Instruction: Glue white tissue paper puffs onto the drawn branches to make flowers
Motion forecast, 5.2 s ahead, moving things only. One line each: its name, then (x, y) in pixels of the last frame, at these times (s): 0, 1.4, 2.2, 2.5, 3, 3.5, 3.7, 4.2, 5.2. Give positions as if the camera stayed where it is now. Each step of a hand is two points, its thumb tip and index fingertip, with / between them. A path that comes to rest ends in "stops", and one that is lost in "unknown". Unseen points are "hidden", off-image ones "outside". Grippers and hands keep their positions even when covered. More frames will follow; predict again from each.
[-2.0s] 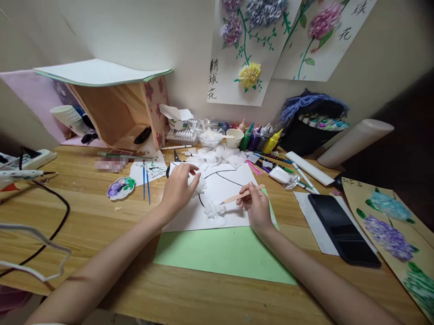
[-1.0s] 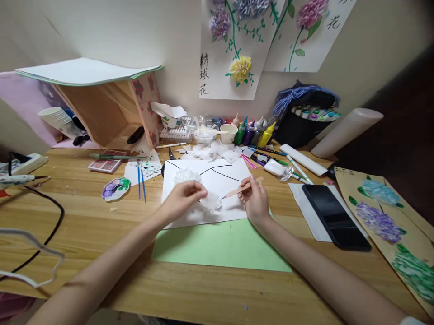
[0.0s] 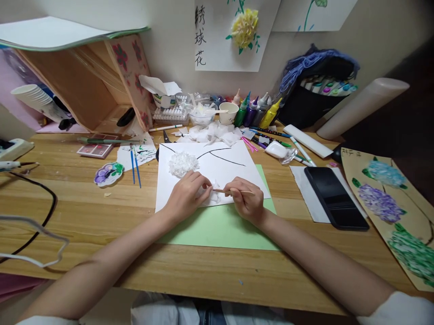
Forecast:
wooden craft stick: (233, 191) (232, 191) (232, 185) (232, 181) (235, 199) (234, 198) (231, 196) (230, 195) (234, 183)
left hand: (209, 187)/(209, 188) (197, 178)/(198, 184) stops
right hand: (231, 189)/(222, 195) (230, 187)/(223, 195) (229, 178)/(224, 189) (229, 175)/(224, 188) (233, 196)/(226, 202) (231, 197)/(224, 201) (227, 195)/(221, 200) (226, 193)/(220, 198) (236, 174)/(228, 185)

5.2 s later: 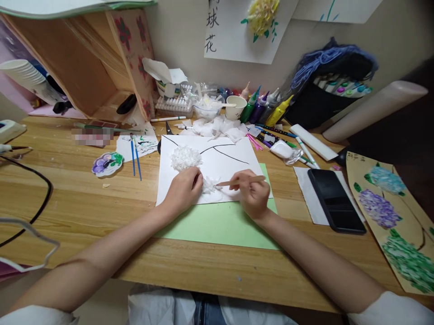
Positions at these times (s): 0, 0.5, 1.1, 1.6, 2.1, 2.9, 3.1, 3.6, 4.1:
wooden craft stick: (240, 181) (244, 172) (244, 171) (231, 166) (229, 163) (233, 162) (235, 164) (226, 176) (229, 179)
white tissue paper piece: hidden hidden hidden hidden hidden (203, 168) (203, 174) stops
left hand: (201, 176)/(202, 181) (203, 176)/(210, 174) (191, 177)/(183, 185) (178, 170)/(171, 186) (201, 127)/(196, 124) (200, 163)/(197, 169) (200, 178)/(199, 182) stops
right hand: (243, 172)/(233, 183) (252, 159)/(242, 170) (253, 159)/(242, 172) (245, 152)/(233, 164) (244, 149)/(233, 160) (250, 148)/(239, 159) (248, 150)/(237, 162) (234, 169)/(221, 179) (234, 172)/(221, 182)

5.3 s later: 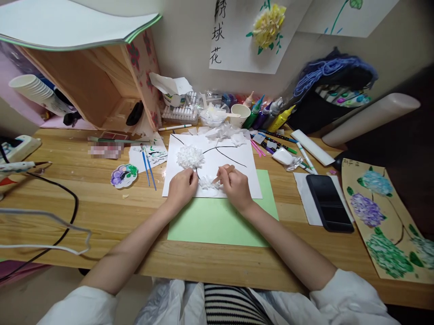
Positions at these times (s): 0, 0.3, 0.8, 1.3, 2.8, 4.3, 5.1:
wooden craft stick: (223, 175) (222, 179) (232, 187) (229, 185) (245, 136) (253, 193) (244, 191)
white tissue paper piece: hidden hidden hidden hidden (239, 138) (220, 188) (217, 186)
left hand: (195, 174)/(194, 182) (196, 174)/(194, 182) (195, 174)/(194, 183) (196, 175)/(195, 182) (193, 174)/(193, 183) (216, 191)/(213, 193) (210, 181)/(204, 187)
right hand: (221, 170)/(218, 182) (222, 172)/(218, 184) (233, 183)/(225, 189) (227, 181)/(220, 187) (242, 140)/(238, 140) (267, 186)/(242, 198) (249, 185)/(238, 194)

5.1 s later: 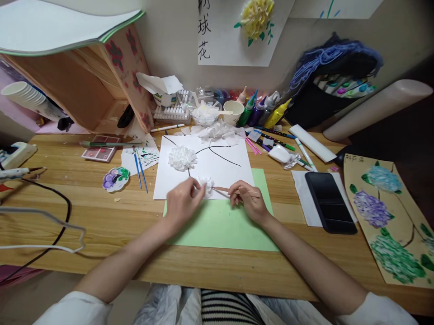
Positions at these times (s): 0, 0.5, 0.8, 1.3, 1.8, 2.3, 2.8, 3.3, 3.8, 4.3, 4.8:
wooden craft stick: (235, 192) (231, 191) (222, 187) (229, 190) (222, 185) (249, 171) (215, 139) (213, 137) (208, 126) (211, 176) (211, 208)
white tissue paper piece: hidden hidden hidden hidden hidden hidden hidden hidden (200, 132) (192, 179) (181, 207)
left hand: (200, 183)/(195, 189) (182, 172)/(179, 180) (183, 176)/(181, 182) (186, 178)/(184, 183) (186, 178)/(184, 183) (185, 178)/(184, 182) (184, 177)/(183, 182) (183, 178)/(183, 182) (183, 177)/(184, 182) (190, 179)/(192, 174) (181, 201)/(183, 202)
right hand: (240, 186)/(229, 196) (234, 184)/(227, 195) (217, 177)/(219, 193) (230, 181)/(225, 196) (215, 177)/(220, 194) (252, 158)/(244, 175) (212, 147)/(211, 146) (213, 146)/(209, 150) (205, 132)/(203, 136) (199, 180)/(207, 177) (215, 207)/(203, 213)

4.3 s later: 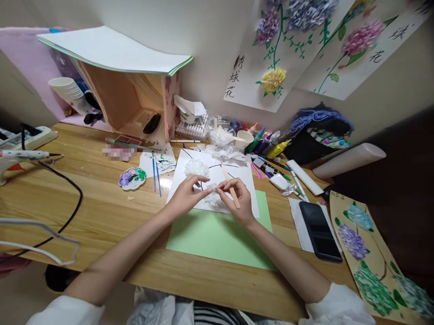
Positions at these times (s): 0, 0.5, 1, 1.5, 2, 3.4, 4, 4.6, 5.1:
wooden craft stick: (231, 188) (227, 216) (226, 211) (225, 215) (222, 206) (221, 202) (222, 190) (239, 152) (241, 153)
white tissue paper piece: (212, 188) (195, 213) (204, 202) (207, 202) (208, 201) (209, 199) (209, 198) hidden hidden
left hand: (211, 187)/(210, 184) (197, 208)/(196, 209) (203, 200)/(203, 201) (206, 198)/(204, 199) (206, 196)/(206, 197) (205, 193)/(206, 195) (205, 194)/(206, 195) (201, 187)/(203, 192) (200, 187)/(203, 192)
right hand: (220, 190)/(226, 189) (233, 215)/(217, 222) (231, 209)/(219, 216) (227, 213)/(219, 222) (226, 198)/(220, 213) (225, 192)/(221, 211) (224, 173)/(221, 194) (232, 157)/(230, 157) (234, 155)/(235, 155)

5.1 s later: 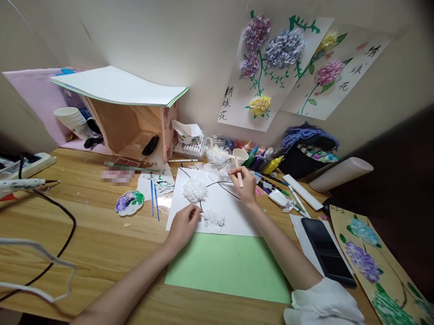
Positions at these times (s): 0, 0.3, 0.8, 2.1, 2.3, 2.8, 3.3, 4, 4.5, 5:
wooden craft stick: (239, 172) (242, 174) (231, 181) (224, 211) (221, 211) (229, 227) (219, 225) (219, 221) stops
white tissue paper piece: hidden hidden (225, 179) (207, 221) (205, 221) (207, 225) stops
left hand: (200, 209)/(203, 215) (200, 209)/(203, 214) (199, 210)/(203, 214) (205, 217)/(202, 218) (204, 215)/(203, 217) (204, 220)/(204, 222) stops
right hand: (232, 174)/(232, 174) (231, 177)/(234, 178) (229, 181)/(226, 182) (210, 218)/(220, 214) (212, 214)/(215, 214) (228, 219)/(227, 237) (218, 218)/(222, 235) (218, 208)/(221, 231) stops

